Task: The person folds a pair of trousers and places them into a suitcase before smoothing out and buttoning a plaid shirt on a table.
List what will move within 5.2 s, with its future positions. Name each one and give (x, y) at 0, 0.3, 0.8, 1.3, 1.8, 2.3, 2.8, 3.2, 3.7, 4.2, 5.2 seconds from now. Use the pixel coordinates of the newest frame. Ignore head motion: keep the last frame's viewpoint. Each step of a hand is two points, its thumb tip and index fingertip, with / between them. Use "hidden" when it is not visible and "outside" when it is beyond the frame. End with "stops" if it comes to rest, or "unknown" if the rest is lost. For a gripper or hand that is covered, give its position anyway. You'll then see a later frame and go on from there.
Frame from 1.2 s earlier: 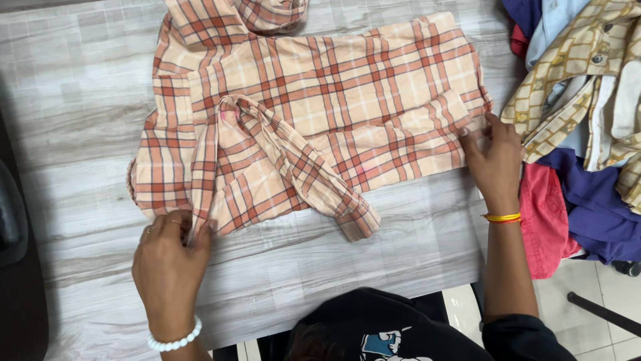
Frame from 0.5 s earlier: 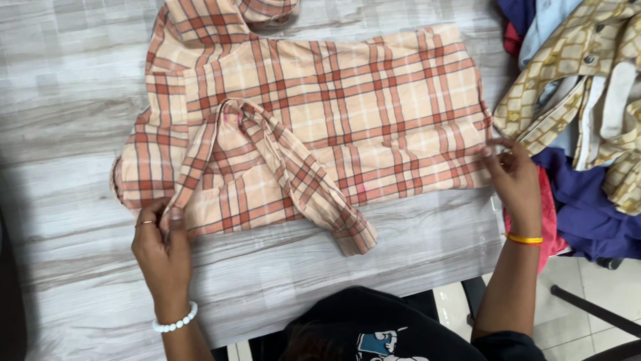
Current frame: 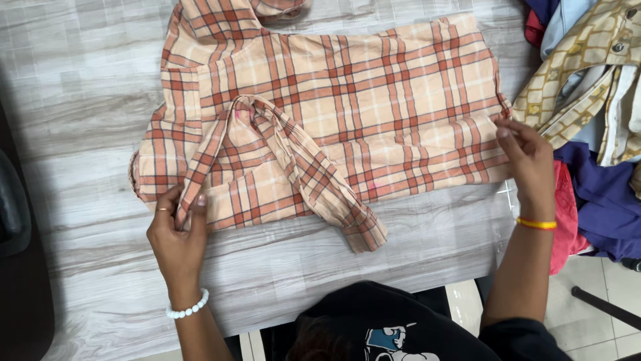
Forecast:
peach and red plaid shirt: (319, 122) (324, 125) (321, 123) (326, 126) (320, 131) (320, 131) (324, 131) (324, 129) (330, 162) (332, 151) (329, 188)
left hand: (201, 196)/(185, 187) (188, 193)/(184, 178) (189, 184)/(184, 177) (187, 183)/(177, 175) (193, 200)/(184, 193) (199, 204)/(199, 204) (196, 231)/(200, 222) (302, 180)/(304, 153) (295, 226)/(272, 184) (216, 65)/(181, 61) (225, 165)/(220, 140)
right hand: (500, 136)/(500, 122) (494, 118)/(503, 104) (457, 129)/(471, 105) (409, 171)/(421, 159) (495, 117)/(498, 111) (477, 138)/(480, 127) (496, 170)/(489, 167) (403, 144)/(409, 108) (422, 168)/(436, 129) (427, 67)/(416, 42) (410, 147)/(411, 117)

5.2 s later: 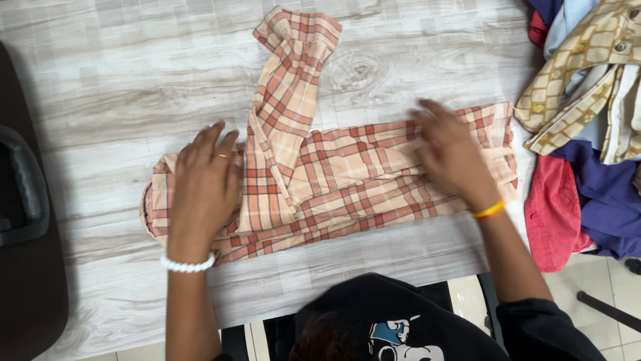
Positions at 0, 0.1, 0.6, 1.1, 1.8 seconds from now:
left hand: (236, 158)/(231, 134) (239, 160)/(226, 132) (215, 184)/(217, 165) (222, 183)/(218, 167) (243, 184)/(243, 168)
right hand: (415, 144)/(416, 115) (407, 149)/(418, 109) (479, 153)/(483, 136) (491, 156)/(495, 153) (319, 53)/(324, 43)

